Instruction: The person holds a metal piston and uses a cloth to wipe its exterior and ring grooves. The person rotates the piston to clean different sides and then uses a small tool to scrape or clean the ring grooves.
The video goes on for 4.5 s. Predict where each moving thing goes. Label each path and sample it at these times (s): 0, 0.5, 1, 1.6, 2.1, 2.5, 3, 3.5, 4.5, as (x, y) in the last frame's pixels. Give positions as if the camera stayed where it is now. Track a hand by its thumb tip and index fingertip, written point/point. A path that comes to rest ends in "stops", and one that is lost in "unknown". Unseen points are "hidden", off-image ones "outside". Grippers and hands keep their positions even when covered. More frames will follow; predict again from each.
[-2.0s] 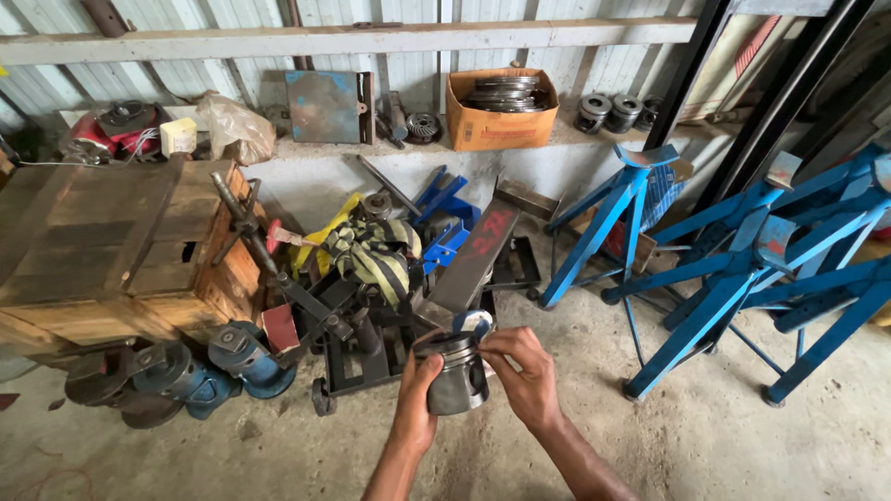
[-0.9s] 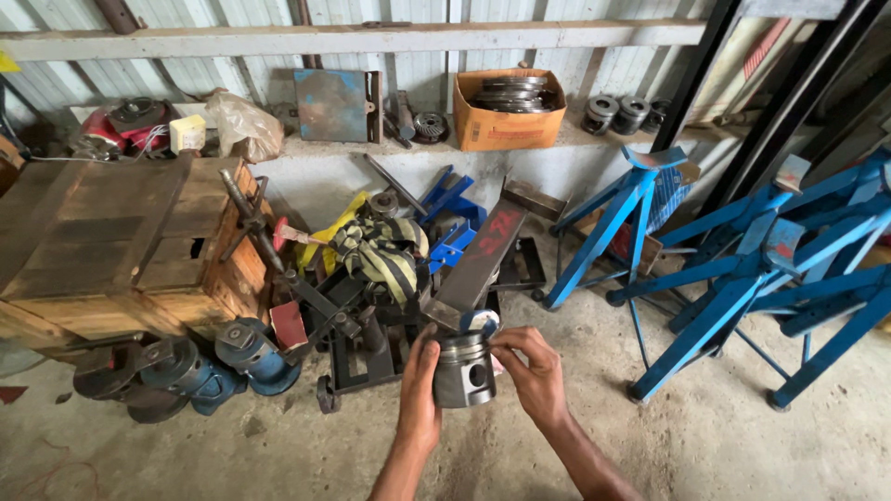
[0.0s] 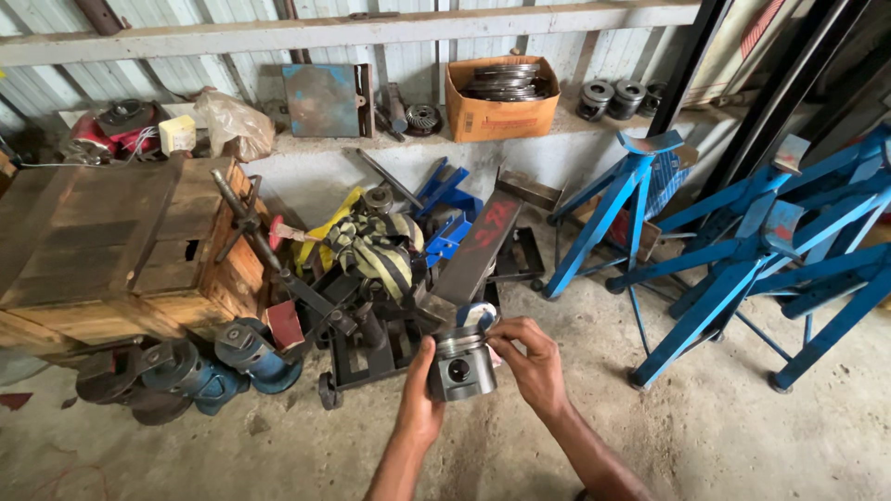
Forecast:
metal piston: (462, 366) (460, 373) (475, 353) (471, 363) (462, 355) (466, 352) (460, 352) (463, 360) (458, 352)
narrow folded red sandpaper strip: (489, 335) (464, 350) (500, 328) (470, 341) (487, 331) (491, 327) (487, 326) (481, 338) (485, 326)
left hand: (423, 343)/(446, 332) (441, 343)/(446, 336) (442, 331)/(458, 320) (457, 332)/(461, 322) (423, 332)/(447, 317) (431, 331)/(453, 318) (428, 329)/(448, 321) (439, 333)/(446, 317) (424, 328)/(446, 316)
right hand: (493, 342)/(491, 333) (478, 356)/(473, 348) (502, 333)/(503, 325) (480, 349)/(475, 338) (495, 339)/(492, 328) (496, 335)/(495, 325) (492, 335)/(492, 327) (487, 341)/(486, 332) (489, 332)/(487, 326)

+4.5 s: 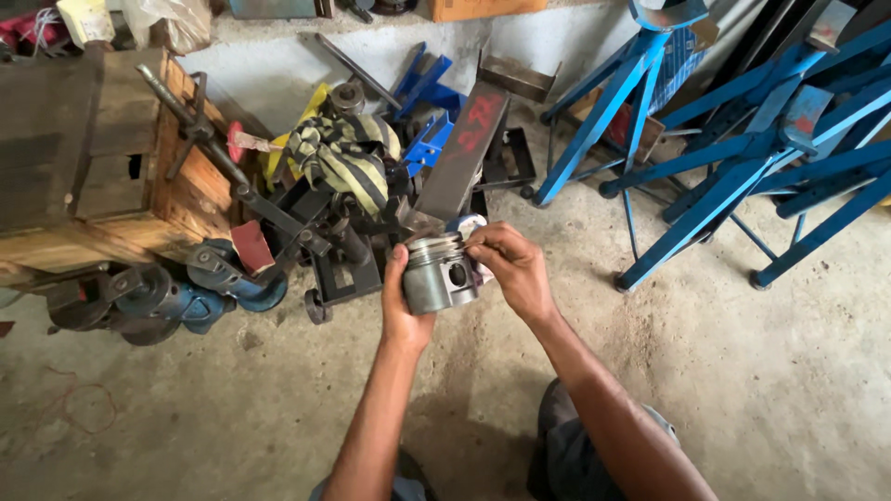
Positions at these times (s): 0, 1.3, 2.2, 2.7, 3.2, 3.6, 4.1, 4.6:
metal piston: (439, 273) (432, 263) (452, 261) (454, 270) (440, 273) (430, 264) (421, 266) (437, 270)
left hand: (399, 249)/(424, 234) (388, 243)/(409, 229) (418, 240)/(426, 218) (420, 243)/(430, 224) (387, 245)/(427, 225) (382, 240)/(409, 229) (378, 242)/(418, 229) (403, 245)/(409, 223)

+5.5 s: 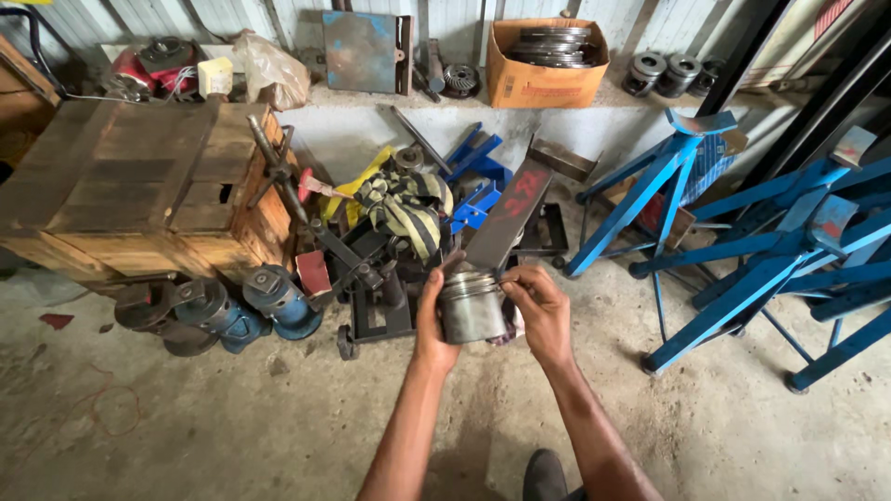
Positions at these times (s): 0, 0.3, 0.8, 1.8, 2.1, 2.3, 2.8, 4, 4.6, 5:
metal piston: (471, 306) (474, 308) (472, 311) (464, 310) (447, 306) (453, 310) (458, 317) stops
narrow folded red sandpaper strip: (501, 284) (497, 289) (502, 289) (507, 288) (527, 290) (526, 294) (517, 284) (486, 295) (489, 301) (495, 298)
left hand: (433, 273)/(461, 257) (444, 274)/(455, 268) (434, 277)/(460, 266) (428, 276)/(458, 273) (400, 274)/(451, 260) (407, 276)/(456, 259) (413, 279)/(463, 260) (418, 281)/(455, 260) (433, 283)/(460, 265) (419, 283)/(456, 261)
right hand: (505, 287)/(505, 280) (500, 294)/(499, 285) (503, 292)/(503, 284) (508, 291)/(508, 282) (537, 272)/(528, 268) (537, 272)/(531, 266) (532, 276)/(523, 274) (506, 305)/(497, 286) (500, 310)/(496, 300) (507, 308)/(502, 296)

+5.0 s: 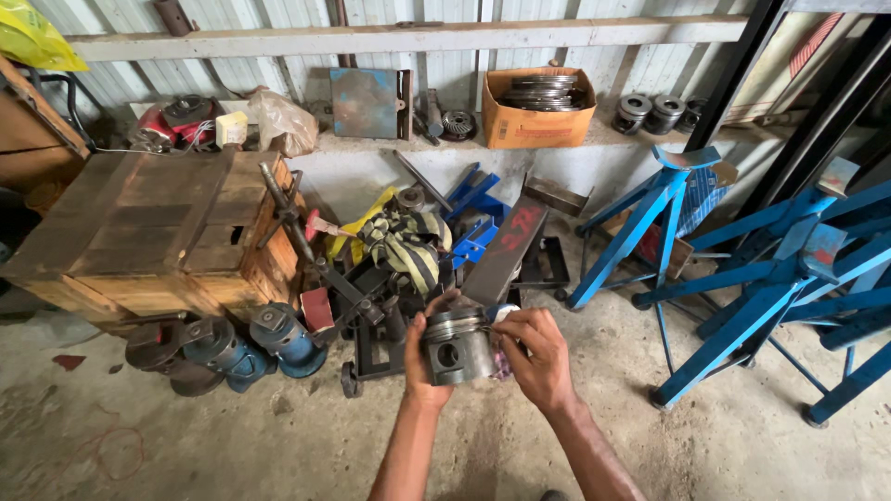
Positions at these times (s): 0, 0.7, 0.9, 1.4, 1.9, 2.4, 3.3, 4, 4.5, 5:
narrow folded red sandpaper strip: (491, 328) (479, 338) (489, 330) (477, 339) (500, 324) (484, 332) (474, 337) (482, 332) (504, 319) (519, 323)
left hand: (418, 315)/(454, 293) (433, 317)/(460, 296) (420, 318)/(455, 295) (435, 318)/(458, 298) (419, 311)/(461, 294) (446, 315)/(454, 296) (442, 319)/(445, 293) (461, 323)/(440, 290) (451, 326)/(451, 291) (434, 326)/(454, 289)
right hand: (503, 337)/(498, 326) (495, 344)/(488, 334) (499, 338)/(493, 328) (492, 345)/(485, 336) (504, 330)/(502, 325) (496, 336)/(490, 328) (492, 342)/(483, 331) (499, 341)/(488, 332) (514, 325)/(505, 315) (528, 322)/(525, 312)

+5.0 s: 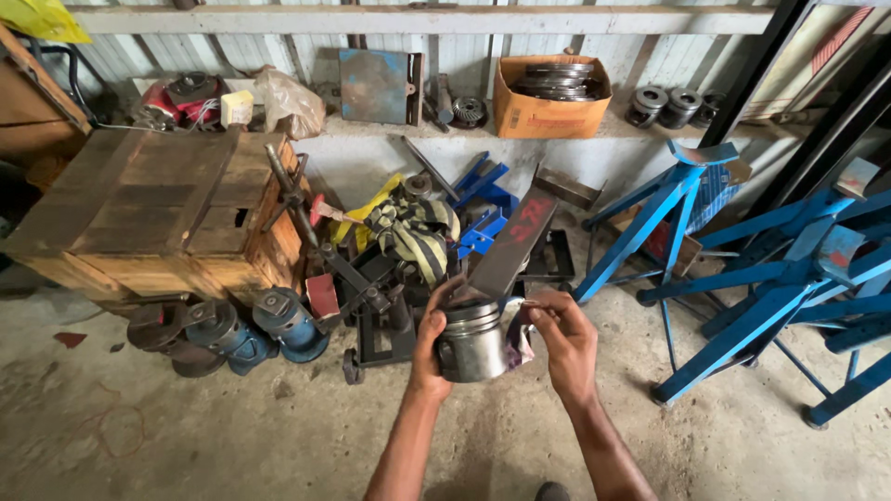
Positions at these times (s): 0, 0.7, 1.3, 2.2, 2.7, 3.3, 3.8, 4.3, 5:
metal piston: (471, 341) (480, 346) (485, 339) (480, 329) (498, 336) (498, 328) (495, 333) (489, 337) (487, 336)
narrow folded red sandpaper strip: (525, 315) (503, 328) (495, 327) (508, 315) (532, 307) (533, 306) (527, 307) (522, 316) (511, 319)
left hand: (440, 316)/(460, 278) (462, 322)/(468, 285) (498, 339)/(460, 274) (499, 333)/(445, 271) (493, 341)/(461, 277) (481, 323)/(469, 292) (482, 326)/(481, 296) (462, 318)/(480, 300) (462, 318)/(478, 303)
right hand: (535, 313)/(532, 303) (514, 330)/(510, 321) (510, 331)/(505, 324) (519, 320)/(514, 314) (532, 313)/(533, 305) (535, 311)/(534, 303) (536, 316)/(531, 306) (530, 321)/(526, 311) (523, 321)/(519, 312)

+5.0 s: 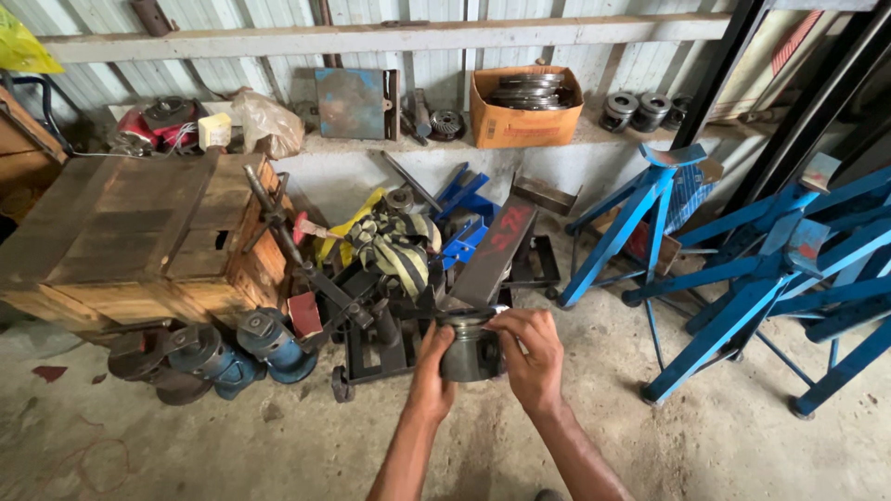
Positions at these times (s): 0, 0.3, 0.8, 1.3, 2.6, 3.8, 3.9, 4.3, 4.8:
metal piston: (469, 345) (467, 341) (467, 339) (457, 338) (400, 316) (324, 317) (330, 315) (390, 319) (431, 325)
narrow folded red sandpaper strip: (489, 327) (497, 317) (501, 313) (492, 313) (460, 303) (454, 304) (454, 304) hidden hidden
wide red sandpaper piece: (305, 315) (305, 315) (305, 315) (305, 315) (305, 315) (296, 300) (309, 283) (435, 297) (470, 301)
left hand: (443, 329)/(459, 313) (432, 323)/(454, 313) (431, 321)/(454, 311) (417, 320)/(448, 310) (357, 316)/(387, 299) (276, 334)/(295, 306) (281, 333)/(303, 304) (341, 321)/(365, 300) (382, 319)/(416, 300)
right hand: (502, 328)/(497, 319) (507, 324)/(503, 316) (509, 320)/(505, 311) (501, 322)/(497, 312) (467, 286)/(473, 274) (333, 333)/(309, 303) (352, 330)/(328, 294) (451, 305)/(446, 288) (476, 297)/(467, 294)

